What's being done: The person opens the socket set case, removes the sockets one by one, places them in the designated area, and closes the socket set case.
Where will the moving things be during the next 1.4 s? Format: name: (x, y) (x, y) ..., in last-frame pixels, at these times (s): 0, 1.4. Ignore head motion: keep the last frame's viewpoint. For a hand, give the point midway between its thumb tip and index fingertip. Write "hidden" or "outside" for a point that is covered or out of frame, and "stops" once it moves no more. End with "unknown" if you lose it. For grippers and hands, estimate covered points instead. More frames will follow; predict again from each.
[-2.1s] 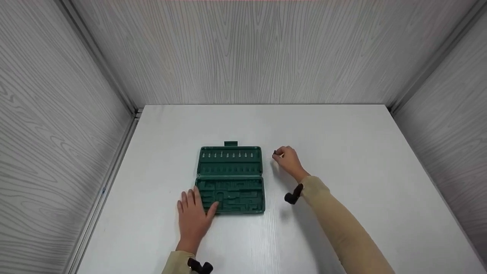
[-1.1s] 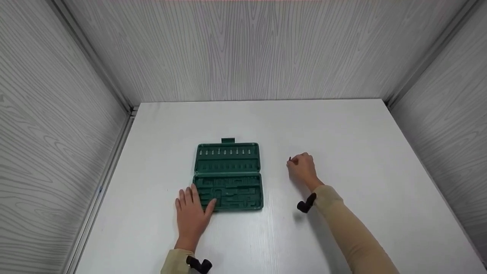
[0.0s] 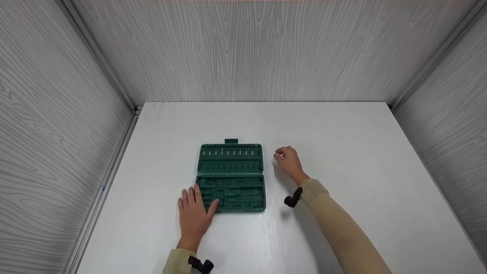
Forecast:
right hand: (271, 150) (249, 147)

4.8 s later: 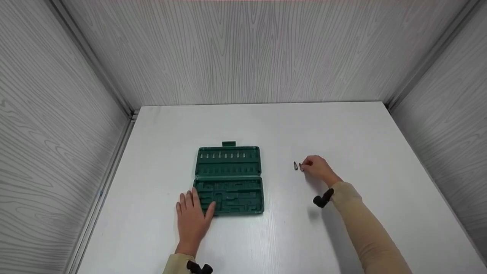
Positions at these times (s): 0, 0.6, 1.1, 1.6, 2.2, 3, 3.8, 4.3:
right hand: (299, 163) (300, 161) (285, 155) (258, 154) (241, 149) (241, 149) (241, 148) (243, 146)

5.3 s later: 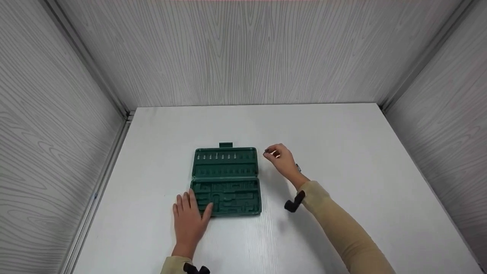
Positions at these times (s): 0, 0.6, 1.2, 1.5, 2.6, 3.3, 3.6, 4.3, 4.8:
small metal bit socket: (267, 151) (292, 155) (307, 165) (307, 167) stops
right hand: (262, 149) (287, 152) (302, 162) (303, 165) (303, 159) (274, 157) (259, 156) (237, 151) (233, 150)

